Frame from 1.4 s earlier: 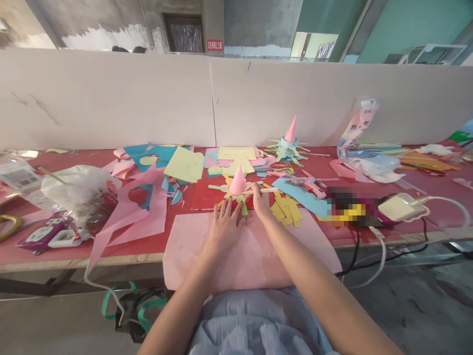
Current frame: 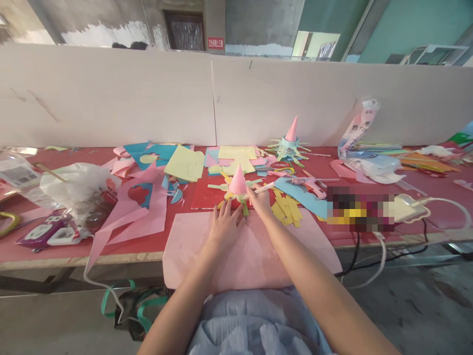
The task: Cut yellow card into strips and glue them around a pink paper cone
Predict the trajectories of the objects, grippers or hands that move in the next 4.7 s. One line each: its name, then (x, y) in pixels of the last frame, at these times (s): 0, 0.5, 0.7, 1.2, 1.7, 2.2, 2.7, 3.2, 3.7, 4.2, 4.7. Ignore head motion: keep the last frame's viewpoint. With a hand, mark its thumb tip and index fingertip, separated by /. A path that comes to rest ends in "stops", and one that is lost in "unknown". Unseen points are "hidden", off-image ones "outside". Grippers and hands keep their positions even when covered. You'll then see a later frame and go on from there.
right hand: (248, 187)/(252, 196) (248, 190)/(253, 196) (248, 190)/(251, 196) (249, 190)/(252, 196) (249, 190)/(252, 195) (251, 189)/(253, 195) (250, 189)/(254, 195) (251, 190)/(254, 195) (252, 190)/(256, 195) (255, 186)/(256, 192) (260, 181)/(256, 182)

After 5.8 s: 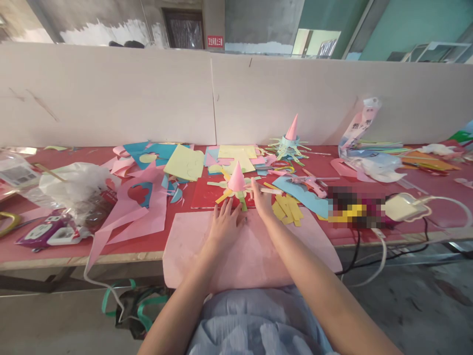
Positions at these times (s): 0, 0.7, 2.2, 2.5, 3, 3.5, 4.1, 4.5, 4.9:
right hand: (255, 181)/(247, 189) (244, 187)/(250, 195) (246, 189)/(250, 196) stops

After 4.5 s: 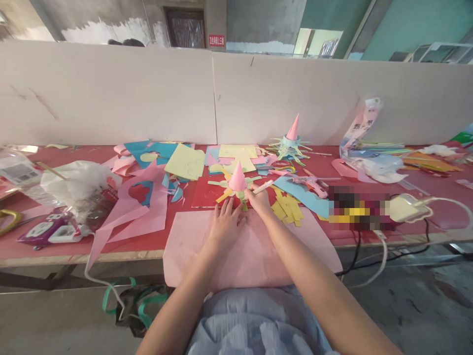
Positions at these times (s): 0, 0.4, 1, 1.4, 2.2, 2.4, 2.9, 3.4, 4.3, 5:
right hand: (247, 191)/(251, 196) (247, 191)/(252, 196) (248, 191)/(252, 196) (255, 182)/(255, 186) (250, 184)/(248, 188) (249, 185)/(247, 188) (255, 182)/(247, 188) (244, 191)/(250, 198) stops

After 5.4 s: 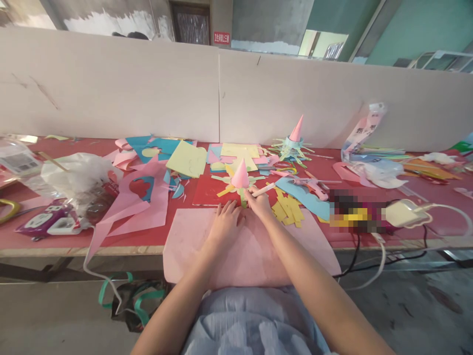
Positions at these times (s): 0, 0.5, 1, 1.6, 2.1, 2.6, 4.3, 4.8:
pink and white glue pen: (264, 189) (263, 188) (278, 190) (286, 191) (281, 196) (268, 190) hidden (269, 187)
left hand: (242, 217)/(243, 209) (243, 217)/(243, 209) (237, 190)/(240, 190) (245, 158)/(244, 161) (245, 155)/(247, 155) (225, 172)/(231, 175) (245, 196)/(246, 193) (245, 196)/(245, 192)
right hand: (246, 191)/(251, 199) (245, 192)/(250, 199) (264, 184)/(265, 192) (268, 182)/(267, 191) (274, 179)/(270, 182) (266, 181)/(260, 186) unknown

